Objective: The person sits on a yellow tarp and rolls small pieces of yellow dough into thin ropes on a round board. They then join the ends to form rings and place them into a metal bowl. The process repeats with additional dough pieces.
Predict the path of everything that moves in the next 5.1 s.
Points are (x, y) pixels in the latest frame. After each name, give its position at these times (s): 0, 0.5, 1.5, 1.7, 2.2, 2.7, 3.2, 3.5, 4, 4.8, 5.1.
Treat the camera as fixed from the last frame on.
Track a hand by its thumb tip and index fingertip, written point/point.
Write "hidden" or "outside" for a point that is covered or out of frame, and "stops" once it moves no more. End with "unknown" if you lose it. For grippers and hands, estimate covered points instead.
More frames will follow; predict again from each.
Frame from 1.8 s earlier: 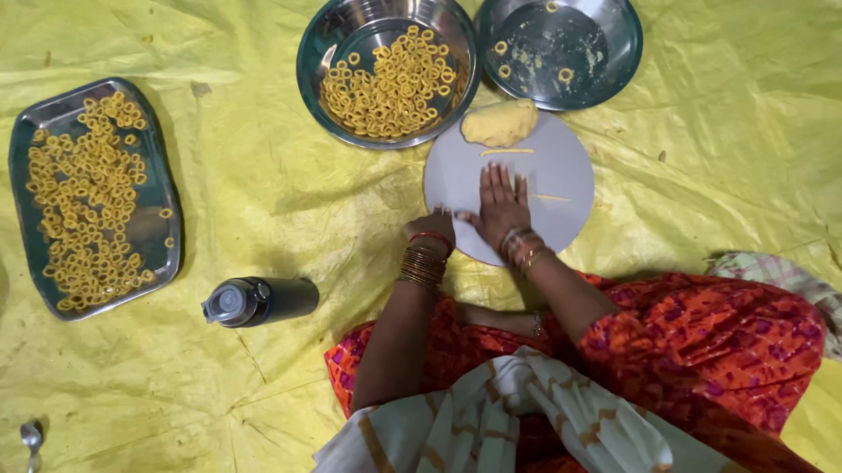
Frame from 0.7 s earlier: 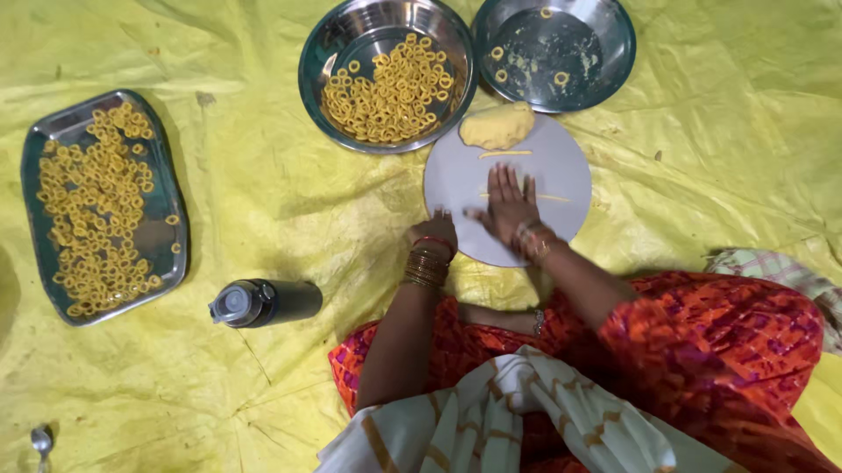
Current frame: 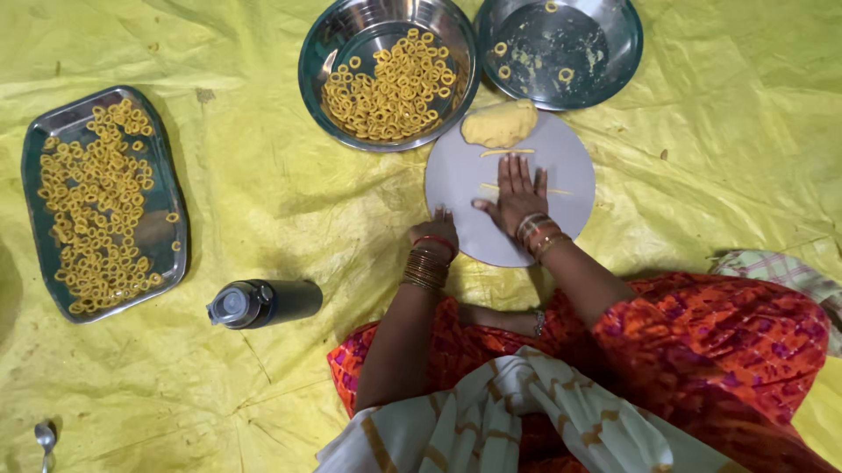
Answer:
long thin yellow dough rope: (525, 189) (528, 200) (524, 217) (527, 196) (527, 200) (526, 209) (521, 228) (521, 201) (521, 226) (520, 194) (524, 226)
left hand: (447, 226)/(446, 206) (449, 225)/(447, 207) (452, 216)/(448, 221) (452, 220)/(449, 218) (463, 231)/(447, 221) (452, 222)/(450, 225) (450, 221)/(453, 216) (448, 219)/(450, 208) (452, 212)/(448, 210) (445, 218)/(451, 205) (451, 212)/(448, 215)
right hand: (476, 200)/(507, 159) (479, 225)/(508, 180) (471, 265)/(488, 214) (464, 220)/(484, 172) (461, 230)/(478, 183) (465, 246)/(477, 195) (475, 281)/(489, 228) (465, 223)/(491, 176) (480, 264)/(505, 213) (485, 202)/(515, 159) (493, 267)/(521, 221)

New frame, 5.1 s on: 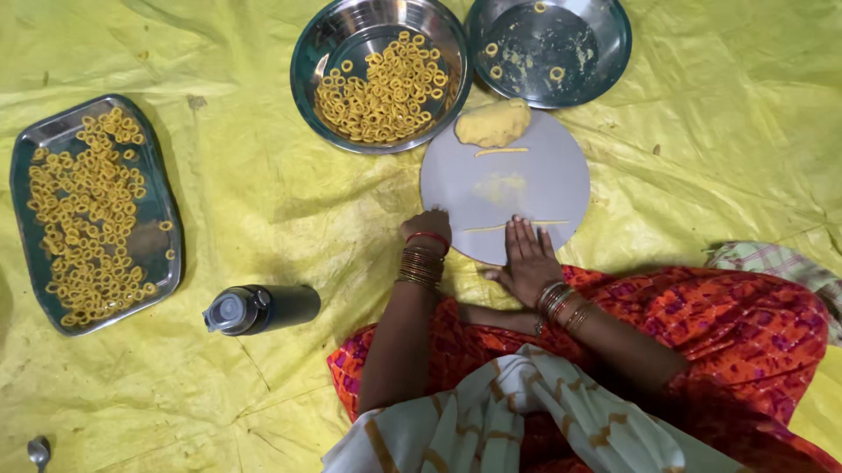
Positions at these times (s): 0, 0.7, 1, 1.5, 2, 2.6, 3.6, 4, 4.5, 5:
long thin yellow dough rope: (514, 225) (508, 216) (512, 201) (510, 190) (510, 191) (517, 214) (500, 204) (497, 199) (493, 199) (493, 220)
left hand: (442, 214)/(439, 217) (441, 216)/(438, 218) (440, 217)/(437, 207) (438, 226)/(445, 206) (439, 223)/(446, 206) (465, 219)/(468, 219) (417, 193)/(421, 186) (423, 195)/(421, 189) (414, 191)/(419, 184) (418, 192)/(418, 192)
right hand: (486, 266)/(511, 220) (488, 243)/(512, 198) (495, 222)/(520, 176) (490, 206)/(518, 163) (490, 215)/(516, 172) (541, 231)/(546, 201) (440, 238)/(452, 189) (435, 222)/(449, 176) (432, 223)/(446, 176) (443, 257)/(455, 206)

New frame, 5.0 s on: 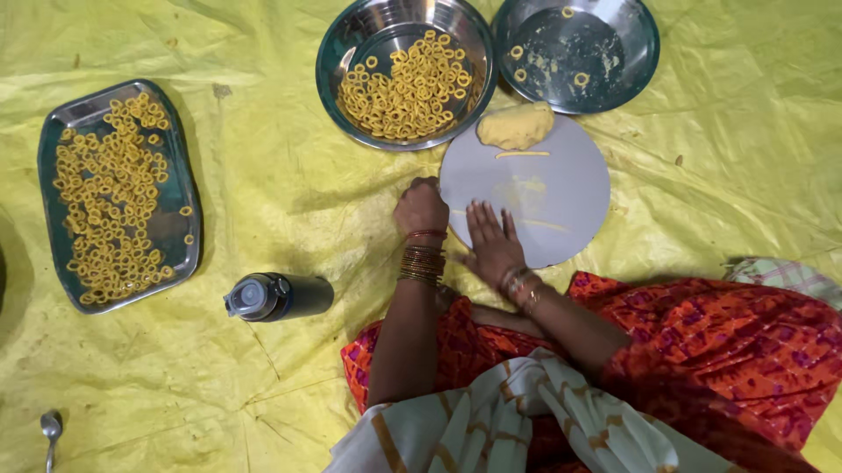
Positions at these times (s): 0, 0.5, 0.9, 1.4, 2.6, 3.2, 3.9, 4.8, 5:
long thin yellow dough rope: (509, 221) (510, 235) (517, 206) (516, 198) (524, 202) (523, 204) (525, 194) (522, 216) (523, 205)
left hand: (436, 188)/(436, 189) (434, 197)/(438, 189) (433, 198)/(440, 189) (432, 199)/(438, 190) (439, 208)/(443, 197) (455, 238)/(438, 189) (460, 247)/(440, 188) (439, 209)/(436, 185) (438, 215)/(435, 190)
right hand: (456, 255)/(472, 205) (459, 282)/(474, 232) (464, 226)/(493, 181) (471, 205)/(501, 166) (510, 216)/(541, 176) (518, 221)/(548, 182) (509, 220)/(538, 176) (518, 269)/(542, 222) (524, 234)/(551, 190)

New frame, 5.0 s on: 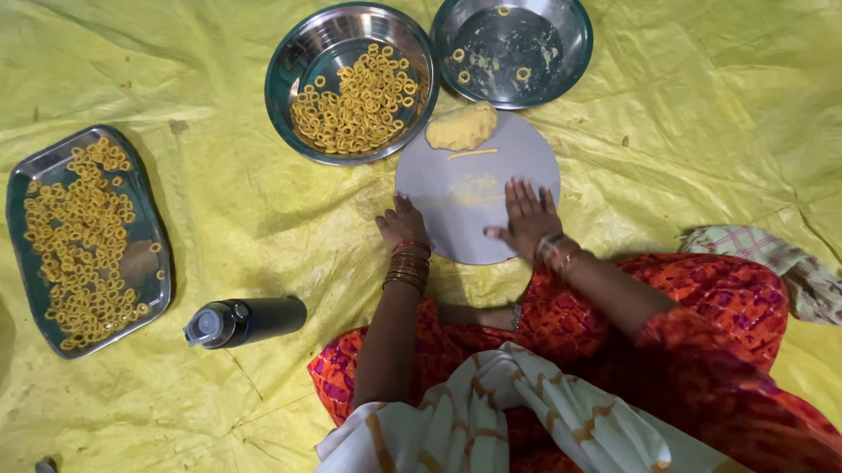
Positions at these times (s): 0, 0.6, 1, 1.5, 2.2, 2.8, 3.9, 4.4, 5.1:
left hand: (408, 220)/(402, 196) (405, 218)/(398, 203) (406, 220)/(403, 210) (409, 224)/(402, 200) (418, 237)/(405, 197) (404, 212)/(398, 198) (401, 219)/(390, 199) (404, 215)/(399, 200) (425, 250)/(404, 205)
right hand: (487, 230)/(510, 183) (488, 227)/(506, 179) (491, 224)/(508, 177) (497, 223)/(517, 179) (504, 217)/(523, 172) (515, 233)/(531, 188) (485, 229)/(502, 181) (485, 237)/(504, 189) (499, 230)/(516, 186)

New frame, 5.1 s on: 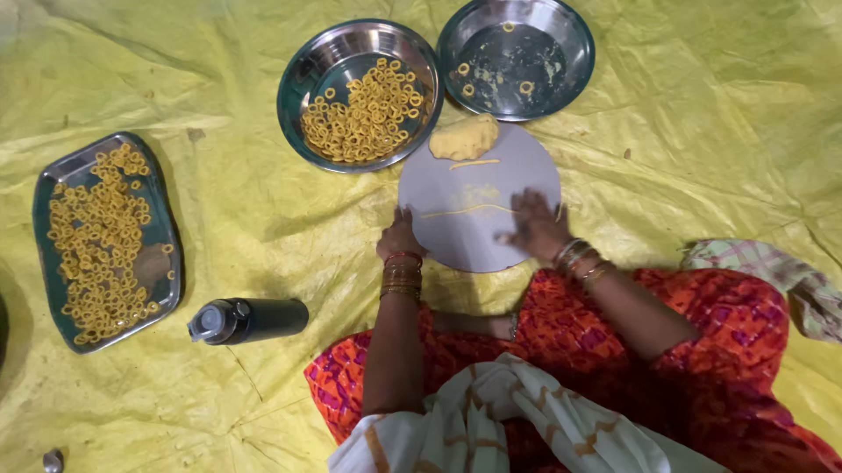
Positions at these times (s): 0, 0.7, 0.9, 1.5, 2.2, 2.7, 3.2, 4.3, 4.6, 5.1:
long thin yellow dough rope: (483, 208) (467, 204) (475, 203) (473, 196) (474, 200) (486, 205) hidden (473, 200) (472, 193) (464, 193)
small yellow dough ring: hidden hidden hidden hidden hidden (455, 198) (464, 203) (518, 64) stops
left hand: (426, 255)/(407, 211) (422, 209)/(424, 207) (452, 203)/(450, 196) (447, 197)/(445, 185) (457, 201)/(459, 186) (454, 198)/(455, 185) (463, 204)/(456, 181) (463, 206)/(460, 204) (460, 198)/(460, 194) (453, 192)/(452, 187)
right hand: (497, 237)/(516, 193) (477, 206)/(472, 185) (467, 221)/(462, 194) (475, 202)/(472, 193) (470, 203)/(466, 195) (479, 193)/(473, 184) (477, 197)/(465, 193) (481, 216)/(484, 201) (479, 200)/(475, 193) (470, 199)/(465, 187)

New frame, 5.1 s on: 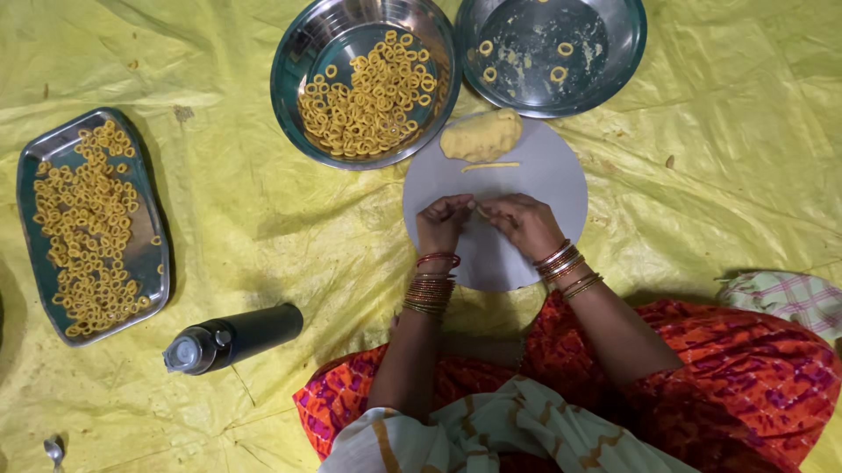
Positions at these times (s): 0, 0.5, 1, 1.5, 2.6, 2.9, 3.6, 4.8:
small yellow dough ring: hidden hidden (484, 204) (481, 214) (581, 54) stops
left hand: (471, 204)/(471, 196) (477, 217)/(475, 195) (479, 220)/(476, 198) (471, 220)/(475, 199) (465, 210)/(465, 198) (467, 218)/(470, 204) (465, 208)/(467, 199) (477, 218)/(475, 201)
right hand: (488, 219)/(484, 204) (492, 220)/(485, 194) (506, 204)/(495, 193) (500, 206)/(492, 200) (496, 220)/(499, 205) (496, 223)/(495, 216) (497, 221)/(494, 209) (494, 211)/(493, 207)

